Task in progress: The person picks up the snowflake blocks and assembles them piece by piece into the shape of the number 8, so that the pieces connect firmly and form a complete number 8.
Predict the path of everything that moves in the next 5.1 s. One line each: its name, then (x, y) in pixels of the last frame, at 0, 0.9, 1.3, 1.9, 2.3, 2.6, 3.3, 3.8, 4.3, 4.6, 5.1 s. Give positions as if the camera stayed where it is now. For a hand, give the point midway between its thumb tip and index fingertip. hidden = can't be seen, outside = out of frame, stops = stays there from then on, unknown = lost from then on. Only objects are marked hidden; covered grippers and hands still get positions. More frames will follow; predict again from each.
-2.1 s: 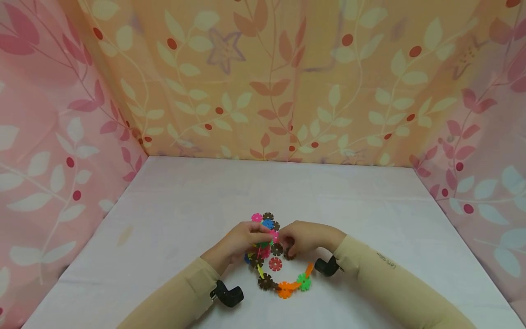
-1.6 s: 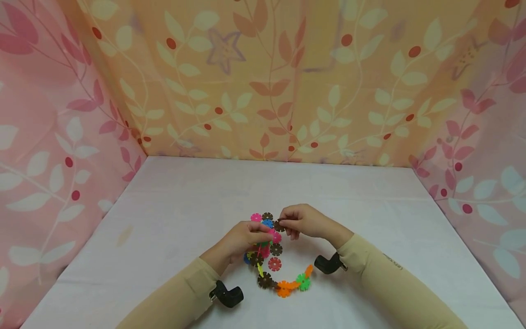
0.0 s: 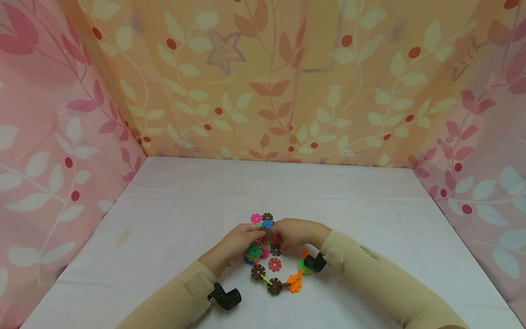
brown snowflake block: (276, 249) (279, 246) (275, 227) stops
right hand: (276, 249) (278, 249) (273, 232) stops

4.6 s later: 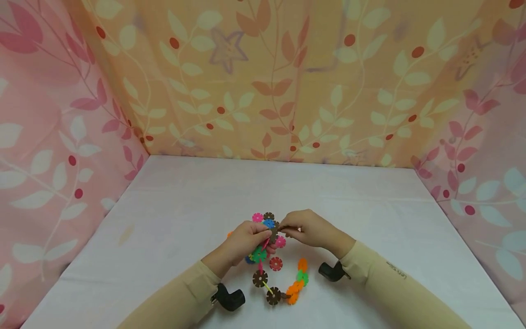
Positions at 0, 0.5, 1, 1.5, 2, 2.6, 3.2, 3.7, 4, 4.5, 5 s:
multicolored snowflake block chain: (275, 279) (274, 277) (275, 277) (275, 276) (276, 273) (278, 273) (276, 275) (286, 270) stops
brown snowflake block: (273, 236) (271, 234) (272, 233) (273, 231) (272, 230) (272, 230) (271, 231) (267, 245) (266, 247) hidden hidden
brown snowflake block: (280, 228) (279, 229) (280, 229) (283, 224) (281, 225) (281, 225) (278, 226) (274, 230) (273, 231) stops
pink snowflake block: (280, 242) (280, 242) (280, 242) (280, 242) (280, 242) (280, 242) (280, 242) (280, 242) (279, 240) (282, 236) (281, 222)

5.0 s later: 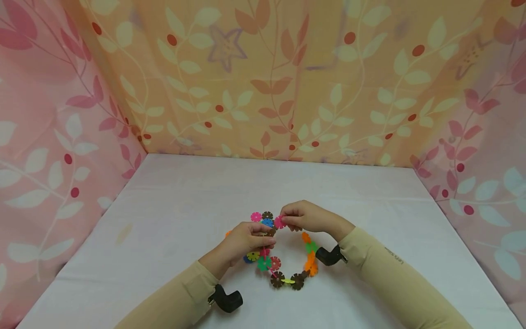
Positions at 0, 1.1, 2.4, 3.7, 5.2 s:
multicolored snowflake block chain: (285, 269) (285, 268) (278, 269) (276, 263) (275, 261)
pink snowflake block: (280, 222) (278, 224) (284, 230) (263, 234) (261, 232)
left hand: (274, 238) (275, 238) (279, 243) (262, 238) (260, 236)
right hand: (282, 226) (279, 231) (286, 237) (266, 223) (269, 230)

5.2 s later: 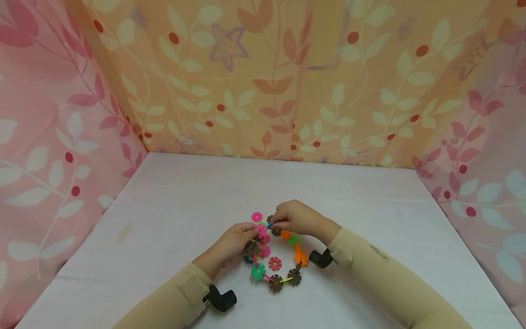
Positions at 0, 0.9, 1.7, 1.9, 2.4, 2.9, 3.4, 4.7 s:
brown snowflake block: (252, 248) (253, 249) (257, 254) (256, 256) (253, 261) (253, 262) (254, 259) (261, 268)
pink snowflake block: (262, 232) (263, 232) (266, 238) (264, 242) hidden hidden hidden (262, 247)
blue snowflake block: (270, 226) (269, 228) (272, 229) (271, 231) (268, 235) (267, 235) (268, 232) (267, 237)
left hand: (260, 236) (263, 236) (271, 239) (270, 239) (269, 241) (269, 240) (269, 237) (271, 234)
right hand: (270, 230) (271, 230) (270, 233) (273, 227) (275, 233) (274, 230) (275, 230) (290, 238)

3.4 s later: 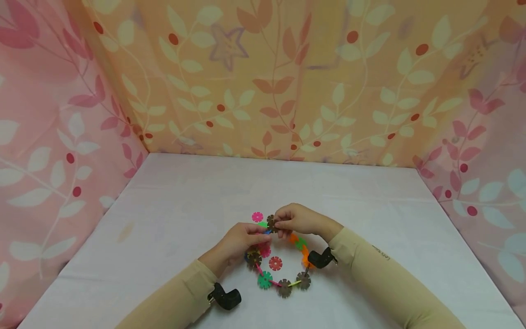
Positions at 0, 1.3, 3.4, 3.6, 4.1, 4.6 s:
multicolored snowflake block chain: (280, 264) (285, 264) (270, 264) (254, 264) (252, 264) (261, 266)
brown snowflake block: (254, 259) (262, 268) (243, 271) (228, 267) (225, 263) (235, 261)
pink snowflake block: hidden (262, 247) (249, 248) (237, 248) (236, 248) hidden
blue snowflake block: (268, 232) (267, 237) (256, 241) (245, 241) (244, 242) (254, 242)
brown snowflake block: (273, 224) (273, 232) (262, 235) (251, 235) (253, 235) (265, 236)
red snowflake block: (275, 263) (275, 263) (275, 263) (276, 258) (276, 244) (277, 229)
left hand: (269, 237) (272, 234) (261, 236) (250, 235) (250, 236) (263, 236)
right hand: (275, 230) (291, 238) (284, 236) (282, 255) (280, 256) (278, 233)

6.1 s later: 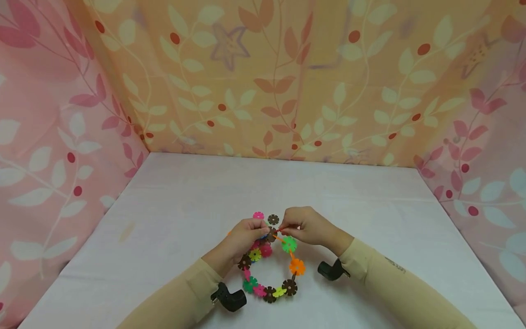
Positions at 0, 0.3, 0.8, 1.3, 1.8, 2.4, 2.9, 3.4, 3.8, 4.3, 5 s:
brown snowflake block: (244, 262) (243, 261) (245, 261) (241, 260) (243, 260) (243, 260) (243, 260) (247, 272) (246, 276) stops
blue snowflake block: (265, 239) (265, 238) (262, 238) (259, 238) hidden hidden hidden (261, 251) (258, 252) stops
brown snowflake block: (273, 219) (273, 219) (273, 219) (273, 219) (278, 220) (292, 226) (290, 227) (285, 229) stops
left hand: (268, 234) (269, 234) (270, 235) (269, 232) (282, 240) (282, 238) (282, 239) (281, 242) stops
right hand: (280, 235) (282, 233) (282, 234) (274, 223) (274, 227) (294, 230) (291, 230) (285, 231) stops

